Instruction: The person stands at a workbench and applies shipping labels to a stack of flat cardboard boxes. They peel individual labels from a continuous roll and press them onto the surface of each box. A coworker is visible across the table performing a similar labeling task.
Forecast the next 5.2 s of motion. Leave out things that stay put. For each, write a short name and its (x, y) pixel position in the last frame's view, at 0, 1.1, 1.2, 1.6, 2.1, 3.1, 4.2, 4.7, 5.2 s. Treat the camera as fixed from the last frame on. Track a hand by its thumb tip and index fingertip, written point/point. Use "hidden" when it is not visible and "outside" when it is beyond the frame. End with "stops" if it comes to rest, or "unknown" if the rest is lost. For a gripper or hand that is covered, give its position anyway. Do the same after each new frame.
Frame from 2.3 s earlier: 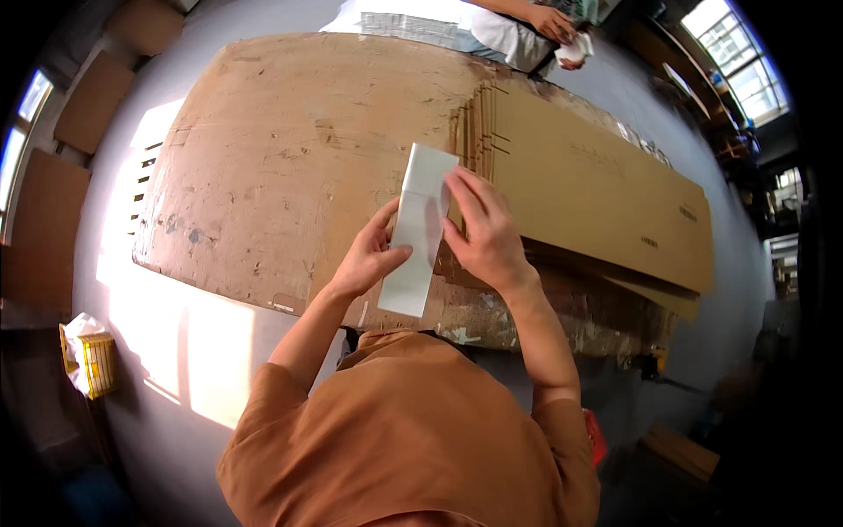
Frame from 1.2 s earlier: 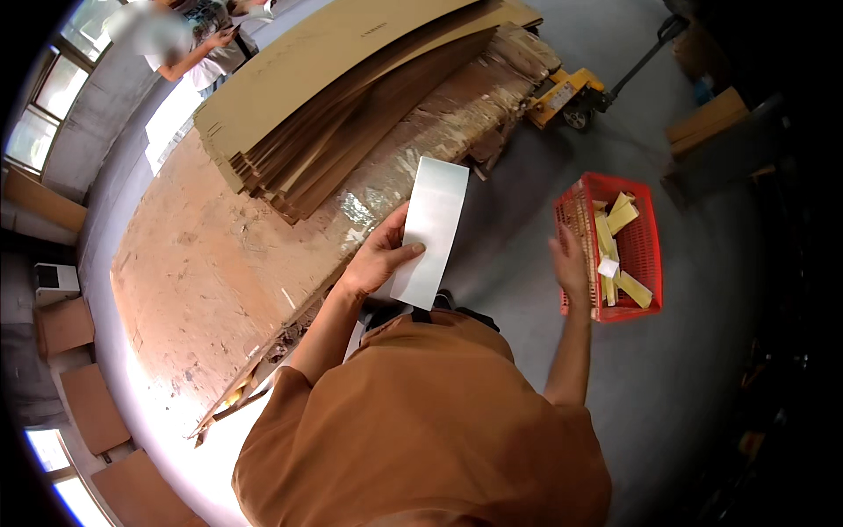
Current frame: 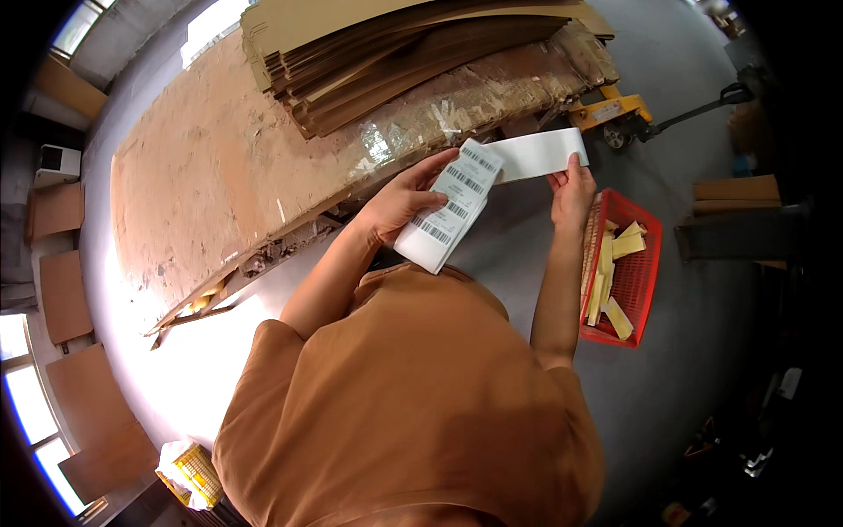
long white strip of barcode labels: (454, 204) (468, 216) (469, 212) (477, 203) (508, 183) (433, 205) (467, 182) (458, 171) (443, 177)
left hand: (447, 203)/(457, 156) (469, 212)/(466, 161) (469, 214)/(466, 161) (459, 221)/(466, 171) (471, 201)/(470, 208) (404, 146)/(429, 165) (451, 161)/(459, 130) (455, 138)/(464, 129) (455, 158)/(460, 132)
right hand: (575, 155)/(564, 154) (500, 185)/(519, 151) (494, 186)/(514, 150) (499, 171)/(514, 143) (544, 164)/(566, 140) (440, 181)/(446, 177) (488, 141)/(484, 140) (472, 145)/(469, 139) (450, 138)/(452, 127)

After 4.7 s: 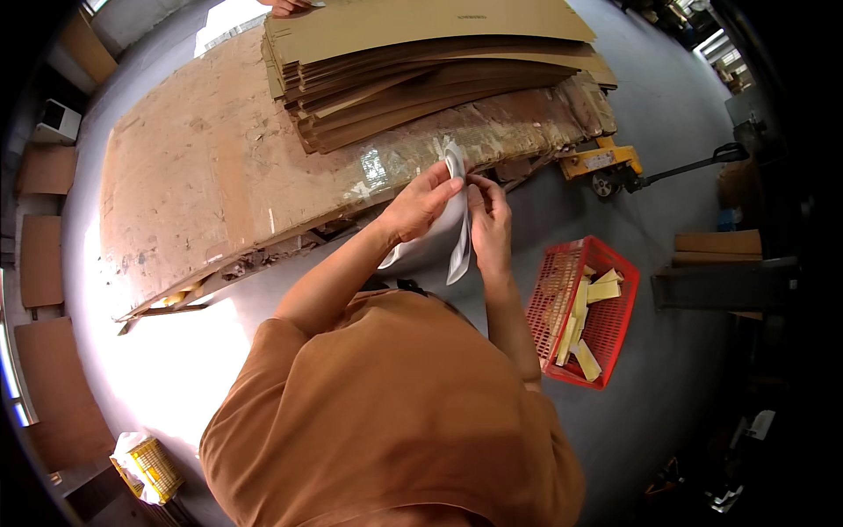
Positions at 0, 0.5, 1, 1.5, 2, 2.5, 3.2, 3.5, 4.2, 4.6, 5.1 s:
long white strip of barcode labels: (456, 211) (442, 214) (435, 216) (433, 200) (429, 221) (375, 181) (298, 277) (304, 301) (321, 205) (347, 195) (372, 190)
left hand: (460, 179)/(468, 170) (458, 200)/(464, 173) (449, 192)/(451, 168) (431, 147)/(418, 105) (413, 140)/(418, 133) (365, 114)/(371, 70) (162, 288)/(151, 259) (179, 377)/(166, 360) (223, 323)/(220, 318) (320, 160)/(329, 164) (368, 149)/(371, 146)
right hand: (473, 187)/(470, 180) (457, 180)/(458, 169) (459, 183)/(460, 169) (456, 170)/(469, 150) (457, 173)/(465, 139) (473, 193)/(446, 209) (385, 197)/(380, 161) (409, 246)/(372, 216) (302, 177)/(296, 199) (338, 181)/(331, 193) (369, 135)/(369, 124)

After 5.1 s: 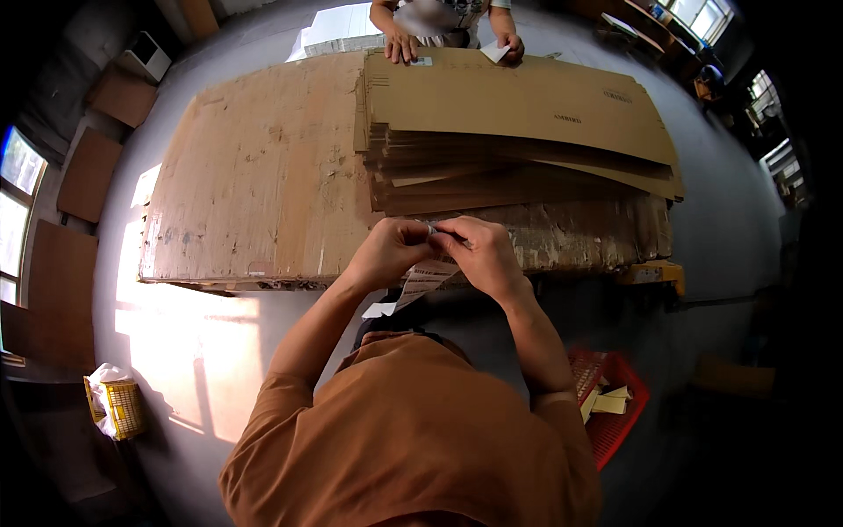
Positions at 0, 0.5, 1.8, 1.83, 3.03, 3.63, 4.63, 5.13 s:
long white strip of barcode labels: (424, 274) (428, 214) (377, 207) (377, 207) (377, 207) (383, 232) (434, 148) (422, 124)
white barcode label: hidden hidden (442, 115) (449, 106) (436, 109) (219, 85) stops
left hand: (432, 250)/(436, 247) (436, 148)/(427, 154) (407, 82)/(404, 98) (401, 78)/(400, 93) (411, 91)/(412, 80) (387, 244)/(366, 234) (401, 169)/(396, 143) (415, 138)/(420, 128)
right hand: (437, 242)/(440, 230) (442, 130)/(444, 131) (445, 79)/(447, 87) (447, 76)/(449, 84) (424, 77)/(440, 76) (414, 136)/(414, 133) (430, 164)/(420, 153) (442, 129)/(441, 123)

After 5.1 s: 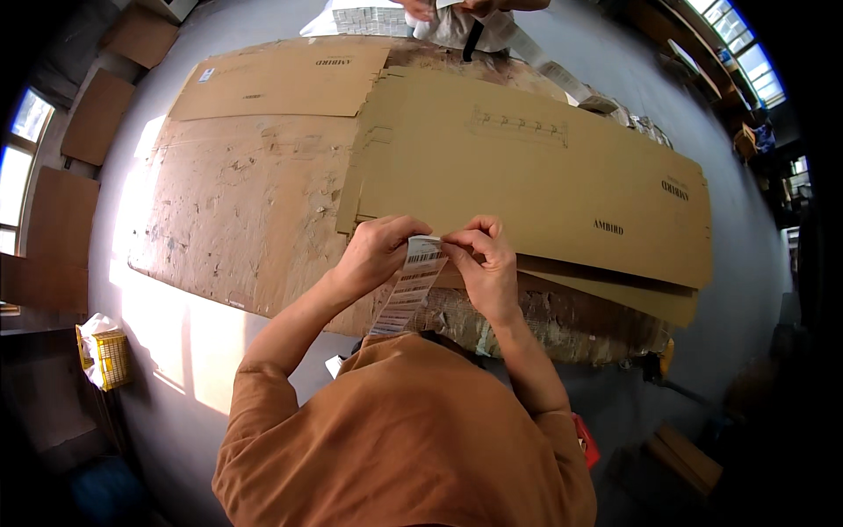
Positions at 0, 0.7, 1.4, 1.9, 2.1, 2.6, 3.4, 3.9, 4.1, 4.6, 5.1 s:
long white strip of barcode labels: (412, 282) (383, 234) (396, 223) (408, 213) (410, 210) (411, 213) (412, 283) (411, 305) (411, 300) (406, 290) (285, 251)
white barcode label: (424, 252) (400, 211) (434, 120) (433, 122) (434, 121) (433, 122) (417, 119) (418, 116) (419, 115) (426, 85) (244, 13)
flat brown cardboard box: (540, 171) (540, 171) (540, 171) (540, 171) (540, 171) (540, 171) (555, 182) (547, 174) (549, 175) (556, 161) (452, 69)
left hand: (412, 243)/(422, 232) (385, 204)/(396, 196) (410, 181)/(413, 178) (418, 162)/(417, 153) (419, 160)/(418, 152) (419, 159)/(420, 153) (351, 209)/(357, 192) (360, 205)/(359, 198) (363, 202)/(362, 195) (356, 167)/(355, 158) (146, 112)/(147, 105)
right hand: (449, 245)/(450, 235) (426, 203)/(429, 195) (446, 112)/(446, 116) (445, 115)/(447, 118) (445, 114)/(447, 117) (466, 115)/(479, 96) (668, 254)/(683, 260) (698, 256)/(704, 266) (699, 256)/(698, 269) (696, 249)/(706, 264) (636, 214)/(648, 200)

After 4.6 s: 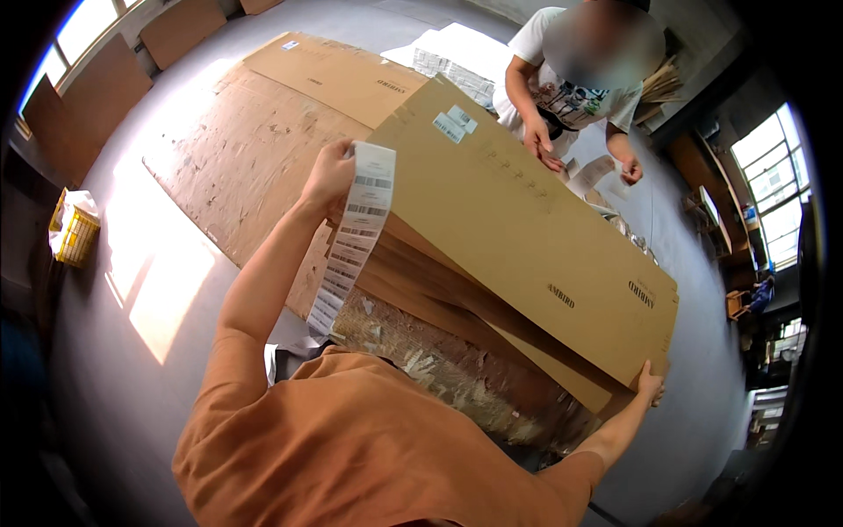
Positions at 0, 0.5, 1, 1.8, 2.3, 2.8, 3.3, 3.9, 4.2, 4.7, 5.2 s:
long white strip of barcode labels: (353, 240) (289, 189) (204, 199) (366, 242) (368, 212) (371, 204) (383, 200) (385, 206) (386, 213) (399, 260) (394, 256)
white barcode label: (449, 128) (330, 7) (303, 34) (288, 50) stops
white barcode label: hidden hidden hidden (366, 204) (439, 104) (415, 111) (414, 105) (411, 109) (420, 112) (420, 112) (411, 116)
flat brown cardboard box: (533, 231) (476, 122) (330, 76) stops
flat brown cardboard box: hidden hidden (490, 205) (490, 205) (490, 205) (490, 205) (490, 205) (490, 205) (490, 205) (504, 235) (508, 226)
left hand: (363, 157)/(366, 152) (238, 37)/(242, 33) (176, 118)/(186, 106) (383, 217)/(388, 205) (365, 162)/(370, 162) (381, 156)/(383, 155) (402, 144)/(404, 145) (404, 150)/(406, 147) (399, 150)/(406, 150) (387, 205)/(394, 206) (404, 222)/(408, 225)
right hand: (649, 360)/(657, 378) (594, 300)/(611, 295) (444, 217)/(473, 189) (396, 220)/(399, 207) (461, 124)/(459, 128) (434, 124)/(434, 126) (434, 124)/(434, 127) (428, 128)/(437, 130) (457, 155)/(468, 154) (621, 354)/(632, 367) (650, 365)/(651, 373)

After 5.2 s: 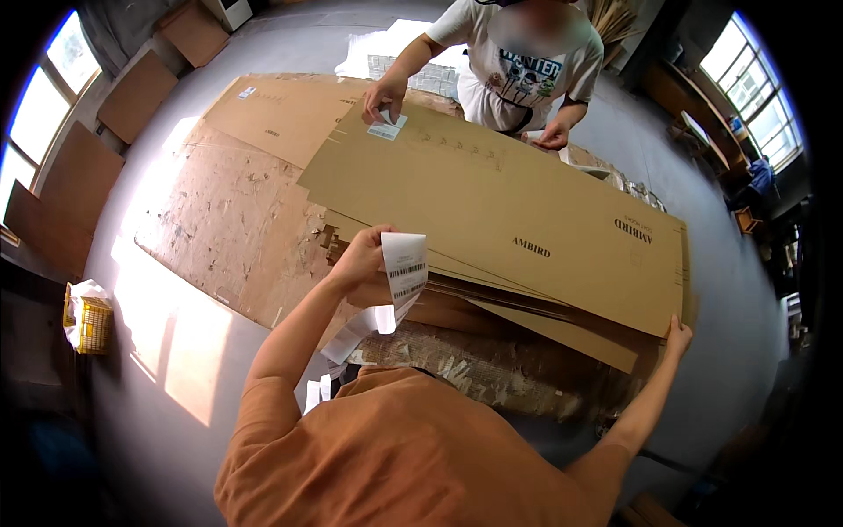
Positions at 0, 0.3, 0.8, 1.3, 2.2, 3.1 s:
long white strip of barcode labels: (402, 281) (425, 295) (443, 263) (278, 218) (319, 259) (387, 244)
white barcode label: (383, 130) (387, 131) (373, 120) (312, 106) (242, 95) (242, 95)
flat brown cardboard box: (507, 211) (514, 208) (500, 190) (339, 81) (294, 131) (294, 131)
left hand: (403, 245)/(407, 246) (441, 276)/(449, 278) (449, 230)/(461, 230) (241, 153)/(246, 146) (316, 231)/(315, 220) (398, 220)/(394, 214)
right hand: (676, 315)/(679, 321) (694, 308)/(691, 311) (713, 315)/(709, 311) (494, 196)/(504, 185) (340, 245)/(339, 210) (412, 220)/(411, 210)

